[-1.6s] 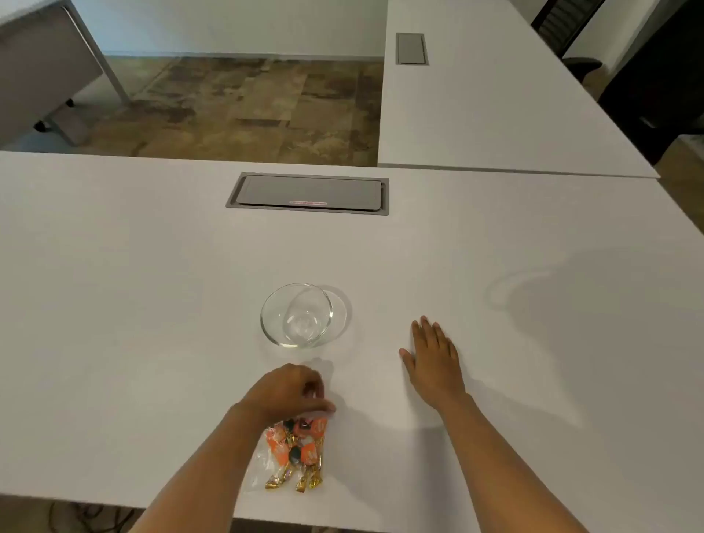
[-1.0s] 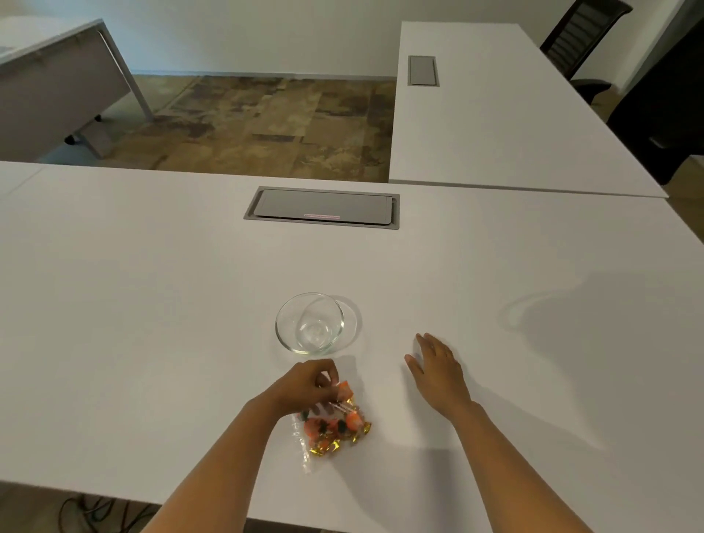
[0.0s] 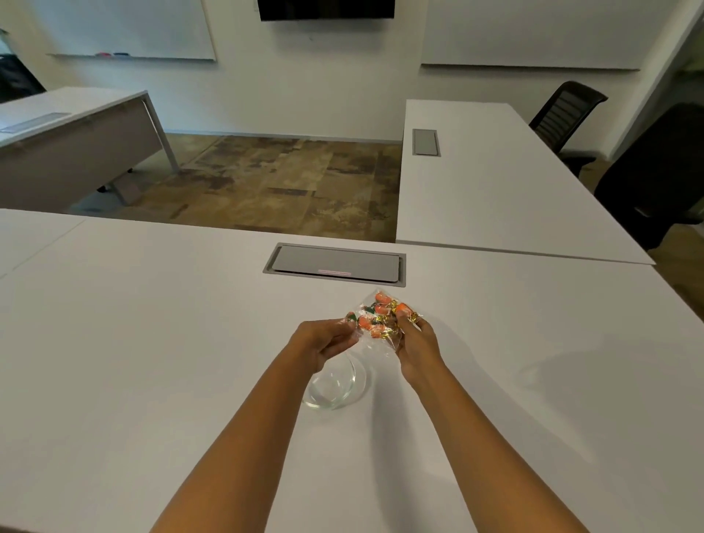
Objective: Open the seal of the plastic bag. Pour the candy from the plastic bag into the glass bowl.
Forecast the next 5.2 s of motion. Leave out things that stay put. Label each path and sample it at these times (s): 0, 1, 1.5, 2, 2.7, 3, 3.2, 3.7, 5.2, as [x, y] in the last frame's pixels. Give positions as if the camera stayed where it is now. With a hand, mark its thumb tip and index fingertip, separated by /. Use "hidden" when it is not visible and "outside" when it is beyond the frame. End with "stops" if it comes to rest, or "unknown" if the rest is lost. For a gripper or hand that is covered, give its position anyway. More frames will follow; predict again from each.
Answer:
clear plastic bag: [381, 319] [347, 350] [343, 348] [344, 342] [353, 338] [353, 338] [355, 339] [352, 332] [343, 352]
orange and gold wrapped candies: [382, 316] [347, 359] [342, 358] [339, 353] [355, 345] [352, 347] [354, 345] [351, 333] [352, 359]
left hand: [355, 329]/[354, 329] [352, 311]/[347, 318] [351, 323]/[348, 323] [355, 315]/[350, 318] [349, 320]/[351, 321] [342, 315]/[340, 313] [349, 314]/[345, 312] [344, 311]/[347, 305] [311, 343]/[314, 341]
right hand: [395, 313]/[400, 312] [355, 320]/[360, 316] [348, 327]/[355, 323] [354, 322]/[354, 319] [367, 322]/[368, 323] [367, 321]/[372, 308] [362, 323]/[365, 315] [365, 326]/[368, 316] [370, 324]/[365, 324]

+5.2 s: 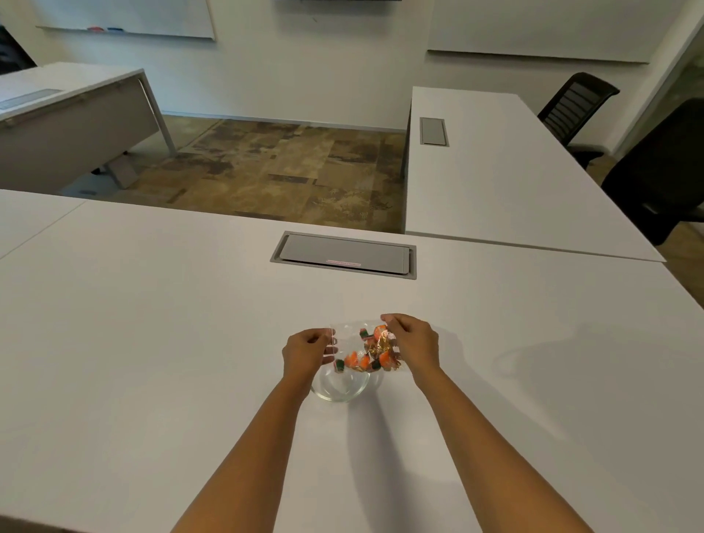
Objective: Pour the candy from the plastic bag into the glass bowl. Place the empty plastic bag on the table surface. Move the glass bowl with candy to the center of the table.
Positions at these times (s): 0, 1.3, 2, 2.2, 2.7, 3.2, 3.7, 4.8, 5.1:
clear plastic bag: [363, 346] [363, 340] [369, 440] [353, 457] [338, 459] [330, 441] stops
orange and gold wrapped candies: [371, 353] [339, 384] [339, 384] [339, 384] [339, 384] [339, 384] [339, 384] [417, 328] [481, 324]
glass bowl: [340, 374] [340, 374] [340, 374] [340, 374] [340, 374] [340, 374] [340, 374] [423, 319] [489, 315]
left hand: [327, 336]/[330, 334] [340, 329]/[340, 336] [338, 429]/[341, 433] [322, 437]/[323, 438] [311, 446]/[303, 438] [293, 416]/[289, 421] [310, 355]/[299, 352] [390, 305]/[391, 300] [451, 309]/[449, 299]
right hand: [389, 317]/[382, 317] [399, 321]/[399, 324] [397, 418]/[396, 421] [387, 439]/[382, 441] [362, 456]/[370, 436] [358, 430]/[379, 401] [340, 416]/[373, 358] [413, 349]/[443, 312] [478, 345]/[502, 310]

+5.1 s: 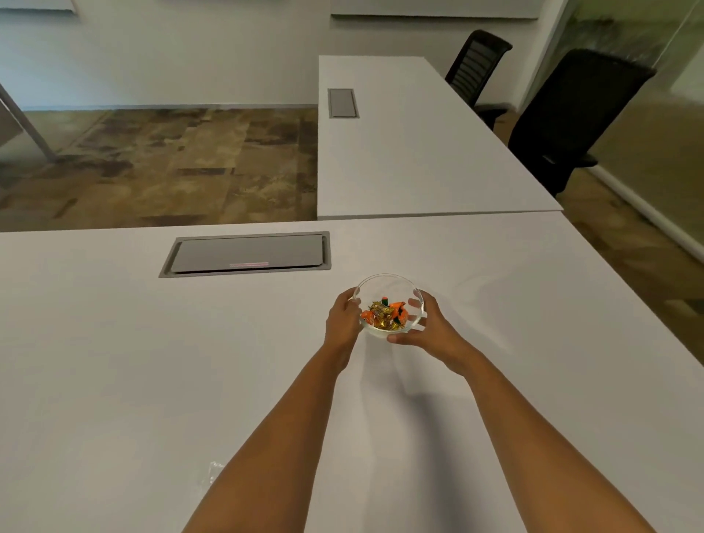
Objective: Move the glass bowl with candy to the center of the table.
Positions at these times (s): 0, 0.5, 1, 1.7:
orange and gold wrapped candies: [385, 314] [426, 308] [419, 311] [416, 312]
glass bowl: [389, 304] [430, 298] [424, 301] [420, 302]
left hand: [356, 302]/[356, 290] [399, 299]/[396, 291] [393, 302]/[391, 294] [390, 305]/[387, 300]
right hand: [388, 336]/[411, 292] [427, 331]/[441, 292] [422, 335]/[435, 296] [424, 337]/[441, 298]

